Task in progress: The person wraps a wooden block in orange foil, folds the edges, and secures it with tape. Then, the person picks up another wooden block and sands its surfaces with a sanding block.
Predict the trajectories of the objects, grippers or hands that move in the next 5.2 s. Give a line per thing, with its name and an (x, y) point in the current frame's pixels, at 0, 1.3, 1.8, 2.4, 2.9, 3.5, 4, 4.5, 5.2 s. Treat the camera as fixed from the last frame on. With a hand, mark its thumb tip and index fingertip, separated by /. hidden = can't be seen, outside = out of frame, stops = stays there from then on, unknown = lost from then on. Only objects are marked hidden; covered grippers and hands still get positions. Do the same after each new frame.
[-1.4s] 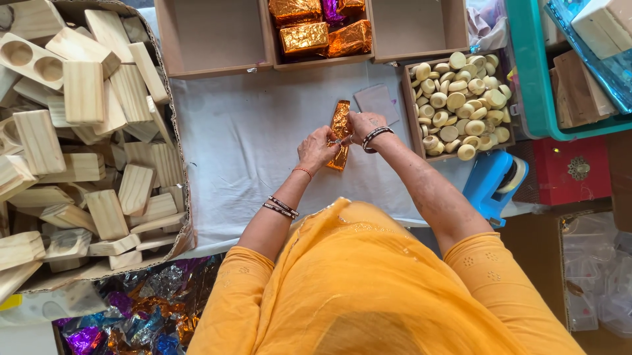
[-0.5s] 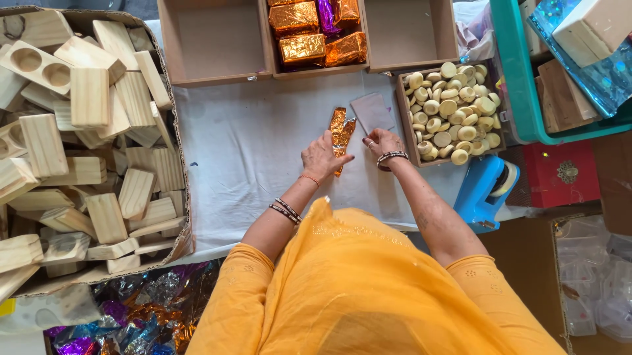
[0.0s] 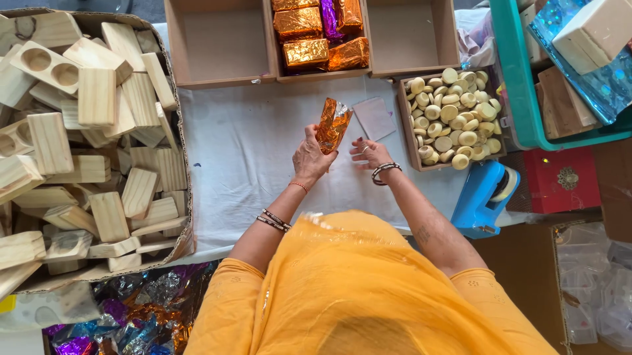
orange foil-wrapped block: (333, 125) (333, 153) stops
left hand: (335, 151)/(318, 129) (330, 141)/(331, 130) (330, 150)/(332, 132) (331, 149)/(332, 141) (335, 148)/(330, 140) (332, 149)/(330, 142) (330, 151)/(331, 145) (338, 153)/(331, 146) (336, 151)/(323, 126)
right hand: (360, 139)/(354, 146) (339, 143)/(340, 133) (341, 145)/(341, 139) (341, 149)/(337, 143) (337, 148)/(335, 140) (340, 156)/(337, 148) (337, 145)/(339, 132) (339, 149)/(340, 135) (343, 146)/(340, 128)

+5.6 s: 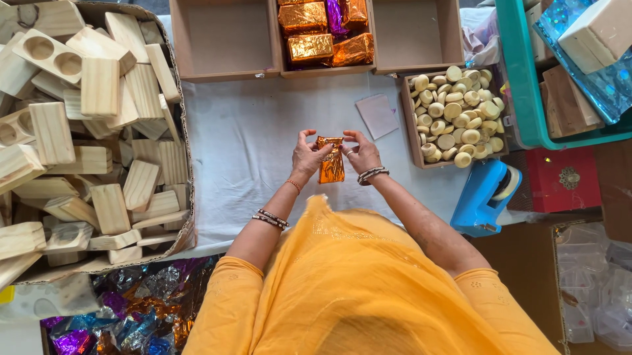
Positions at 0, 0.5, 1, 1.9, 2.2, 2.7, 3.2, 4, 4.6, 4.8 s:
left hand: (331, 146)/(314, 132) (323, 149)/(316, 136) (325, 155)/(324, 149) (330, 155)/(330, 148) (332, 154)/(331, 148) (332, 154)/(331, 149) stops
right hand: (342, 145)/(343, 134) (337, 166)/(328, 151) (339, 164)/(330, 149) (536, 217)/(539, 220) (504, 220)/(506, 225) (511, 214)/(507, 218) (496, 229)/(493, 233) (484, 239)/(485, 240) (351, 156)/(352, 158) (333, 145)/(335, 148)

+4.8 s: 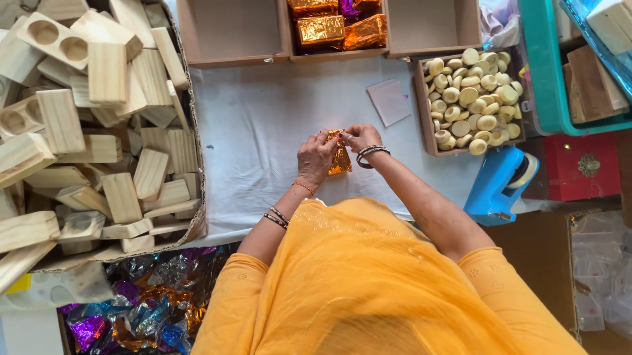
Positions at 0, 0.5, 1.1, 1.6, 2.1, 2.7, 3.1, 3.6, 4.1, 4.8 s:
orange foil-wrapped block: (338, 153) (338, 153) (339, 154) (338, 155) (338, 154) (338, 150) (336, 149) (311, 128) (323, 136) (352, 22)
left hand: (338, 145)/(335, 139) (338, 146)/(335, 140) (337, 147)/(336, 140) (338, 147)/(335, 141) (338, 148)/(336, 141) (347, 157)/(335, 138) (347, 170)/(333, 132) (289, 124)/(311, 123) (297, 128)/(329, 129) (300, 138)/(286, 119)
right hand: (342, 135)/(344, 138) (341, 137)/(347, 134) (345, 137)/(350, 133) (345, 140)/(352, 141) (355, 144)/(360, 142) (363, 149)/(357, 138) (362, 152)/(359, 144) (357, 143)/(357, 144) (348, 131)/(343, 131) (372, 36)/(367, 42)

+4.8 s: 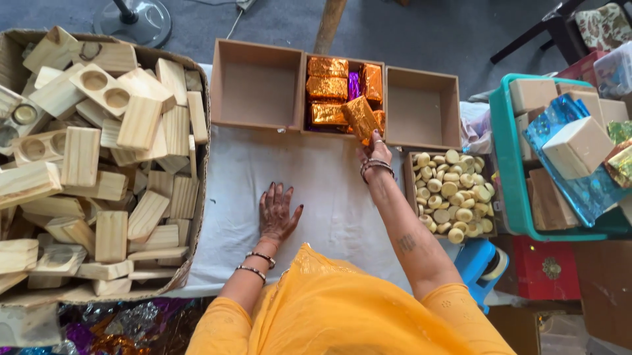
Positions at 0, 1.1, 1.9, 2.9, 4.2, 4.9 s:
orange foil-wrapped block: (361, 119) (361, 84) (361, 78) (361, 65) stops
left hand: (300, 207)/(291, 189) (303, 209)/(294, 190) (301, 206)/(293, 187) (300, 202)/(292, 183) (300, 242)/(289, 224) (292, 283)/(285, 265)
right hand: (376, 132)/(371, 135) (357, 98)/(372, 104) (360, 90)/(369, 89) (347, 203)/(355, 209) (372, 214)/(373, 221) (369, 214)/(372, 218)

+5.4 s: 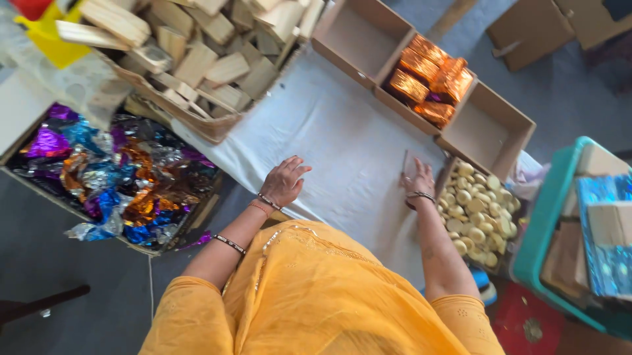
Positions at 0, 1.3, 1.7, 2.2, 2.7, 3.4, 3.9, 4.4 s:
pale pink sandpaper sheet: (411, 170) (389, 179) (378, 158) (449, 179) (413, 201) hidden hidden hidden
wooden block with swivel lid: (196, 65) (236, 29) (347, 102) (401, 152) (417, 171) (416, 162) (409, 161) (403, 160)
left hand: (300, 181)/(309, 168) (229, 33)/(237, 30) (330, 94)/(346, 110) (393, 143)/(400, 157) (411, 174)/(420, 158) (402, 149)/(420, 158) (392, 147)/(409, 155) (391, 160)/(404, 155)
right hand: (404, 175)/(419, 158) (397, 185)/(398, 182) (390, 157)/(388, 149) (405, 195)/(442, 176) (400, 187)/(410, 181) (387, 166)/(396, 145) (377, 163)/(383, 141) (366, 168)/(373, 144)

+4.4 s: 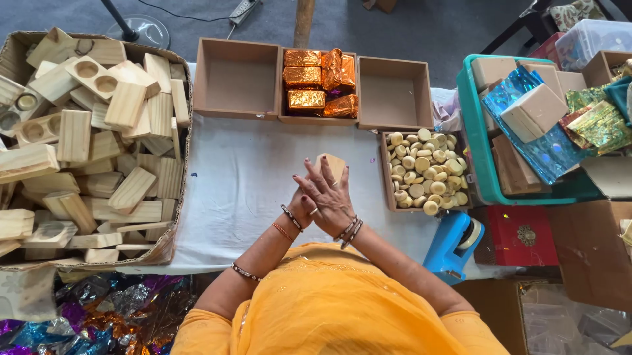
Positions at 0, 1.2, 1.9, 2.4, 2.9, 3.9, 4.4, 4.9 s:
pale pink sandpaper sheet: hidden (325, 221) (332, 188) (326, 166) (350, 150) (326, 156) (321, 188) (310, 189)
wooden block with swivel lid: (331, 172) (298, 179) (303, 184) (325, 191) (336, 182) (329, 191) (320, 194) (317, 195)
left hand: (322, 178)/(332, 163) (289, 170)/(294, 165) (293, 170)/(306, 171) (319, 170)/(336, 168) (326, 165)/(341, 174) (320, 174)/(338, 174) (315, 173)/(323, 159) (313, 173)/(328, 166)
right hand: (307, 199)/(297, 177) (342, 213)/(334, 203) (345, 190)/(340, 176) (327, 171)/(323, 151) (359, 147)/(354, 138) (331, 153)/(328, 144) (318, 172)/(309, 164) (319, 177)/(305, 172)

